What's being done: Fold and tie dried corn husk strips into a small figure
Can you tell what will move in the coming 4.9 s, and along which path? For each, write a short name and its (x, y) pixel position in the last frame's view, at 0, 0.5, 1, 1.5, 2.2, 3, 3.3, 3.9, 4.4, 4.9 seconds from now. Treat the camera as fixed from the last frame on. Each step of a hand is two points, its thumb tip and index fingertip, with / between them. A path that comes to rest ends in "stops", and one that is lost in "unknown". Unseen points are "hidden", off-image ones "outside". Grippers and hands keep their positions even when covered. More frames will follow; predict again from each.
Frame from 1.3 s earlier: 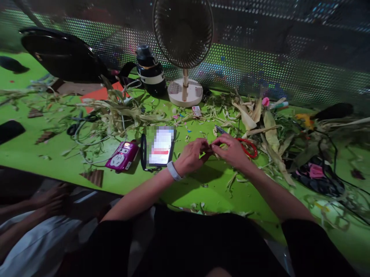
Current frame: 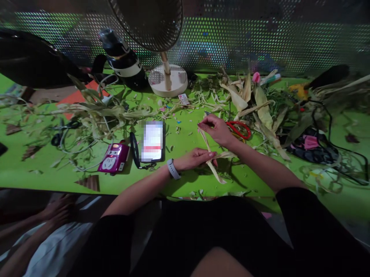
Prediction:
knotted corn husk strips: (210, 155) (195, 136) (189, 130) (189, 132) (190, 130) (194, 133) (196, 137) (200, 151) (205, 151) (194, 134)
left hand: (216, 153)/(217, 167) (197, 131)/(201, 141) (191, 127)/(196, 134) (196, 131)/(195, 134) (196, 134)/(198, 127) (196, 134)/(201, 137) (202, 139)/(205, 145) (206, 155)/(209, 160) (209, 149)/(211, 155) (195, 132)/(200, 132)
right hand: (197, 124)/(202, 128) (199, 129)/(205, 135) (210, 111)/(208, 124) (201, 123)/(208, 134) (190, 142)/(193, 148) (208, 122)/(216, 135) (197, 129)/(208, 142) (196, 137)/(188, 141) (195, 129)/(196, 134) (204, 124)/(195, 127)

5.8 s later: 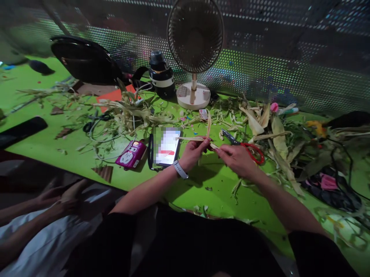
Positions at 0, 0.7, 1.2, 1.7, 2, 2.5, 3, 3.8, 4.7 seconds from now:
knotted corn husk strips: (208, 141) (206, 140) (217, 151) (209, 142) (202, 136) (204, 139) (204, 140) (212, 148) (201, 133)
left hand: (211, 141)/(211, 142) (209, 139)/(209, 140) (219, 154)/(223, 159) (211, 143)/(216, 145) (202, 135)/(207, 135) (206, 138)/(211, 137) (207, 139)/(208, 138) (214, 143)/(215, 149) (201, 135)/(208, 133)
right hand: (215, 152)/(219, 160) (212, 156)/(216, 164) (221, 144)/(226, 156) (239, 131)/(235, 143) (236, 133)/(232, 142) (203, 157)/(207, 165) (204, 161)/(210, 170) (221, 149)/(218, 155) (217, 150)/(218, 147)

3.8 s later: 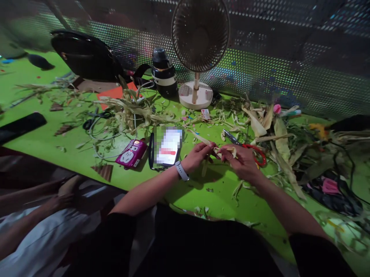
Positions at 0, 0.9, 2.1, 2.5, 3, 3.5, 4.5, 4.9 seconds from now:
knotted corn husk strips: (215, 149) (204, 134) (207, 139) (210, 141) (213, 145) (217, 144) (210, 141) (217, 148)
left hand: (217, 145)/(218, 150) (204, 136)/(211, 134) (211, 143)/(211, 138) (212, 147)/(215, 139) (208, 151)/(216, 142) (217, 151)/(217, 141) (212, 144)/(211, 139) (213, 153)/(216, 152)
right hand: (224, 151)/(221, 156) (219, 151)/(221, 149) (211, 160)/(211, 159) (218, 152)/(219, 150) (217, 150)/(220, 151) (219, 145)/(222, 148) (218, 152)/(216, 152) (221, 152)/(221, 151)

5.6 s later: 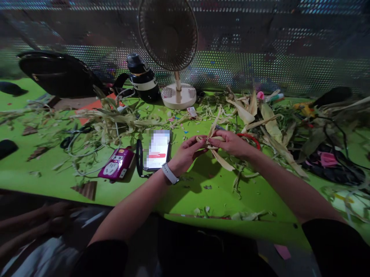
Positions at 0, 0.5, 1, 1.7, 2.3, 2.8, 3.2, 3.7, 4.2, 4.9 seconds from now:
knotted corn husk strips: (209, 144) (205, 141) (202, 138) (201, 137) (207, 140) (199, 136) (203, 139) (204, 138) (206, 139) (208, 142)
left hand: (206, 141)/(206, 139) (204, 140)/(202, 136) (204, 140)/(200, 136) (203, 137)/(202, 136) (203, 145)/(206, 146) (200, 134)/(197, 139) (205, 138)/(197, 139) (205, 142)/(199, 139) (208, 144)/(199, 138) (211, 151)/(204, 141)
right hand: (207, 142)/(207, 143) (211, 131)/(216, 131) (205, 151)/(203, 153) (211, 149)/(202, 149) (208, 137)/(209, 141) (211, 138)/(213, 134) (210, 140)/(209, 143) (209, 140)/(209, 140) (208, 138)/(212, 134) (210, 139)/(210, 140)

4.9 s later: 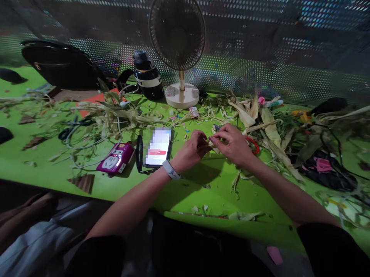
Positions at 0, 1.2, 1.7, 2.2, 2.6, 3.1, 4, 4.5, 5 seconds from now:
knotted corn husk strips: (209, 142) (217, 161) (210, 147) (210, 142) (200, 135) (200, 135) (202, 137) (208, 151) (212, 158)
left hand: (213, 150)/(206, 140) (216, 164)/(224, 172) (214, 143)/(216, 150) (213, 142)/(214, 146) (203, 134)/(204, 134) (207, 137)/(207, 133) (209, 138)/(204, 150) (215, 155)/(215, 155) (221, 158)/(217, 171)
right hand: (212, 139)/(212, 140) (212, 135)/(216, 138) (217, 128)/(220, 140) (221, 124)/(224, 133) (209, 142)/(208, 147) (197, 159)/(201, 164) (209, 143)/(212, 152) (218, 138)/(222, 143) (209, 143)/(211, 148)

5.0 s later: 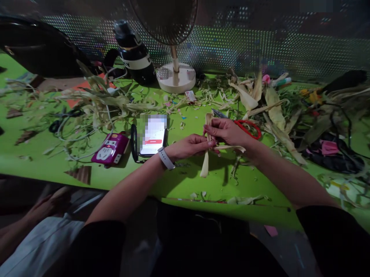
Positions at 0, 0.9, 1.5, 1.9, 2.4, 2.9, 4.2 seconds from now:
knotted corn husk strips: (208, 145) (206, 132) (196, 120) (194, 119) (203, 126) (197, 124) (204, 127)
left hand: (218, 145)/(214, 158) (209, 128)/(212, 133) (197, 118)/(201, 118) (197, 117)/(196, 119) (206, 125)/(206, 127) (204, 127)/(201, 132) (204, 123)/(206, 130)
right hand: (204, 128)/(208, 135) (211, 115)/(211, 122) (213, 118)/(214, 126) (196, 136)/(202, 145) (207, 124)/(215, 136) (205, 132)/(212, 140) (214, 118)/(212, 126)

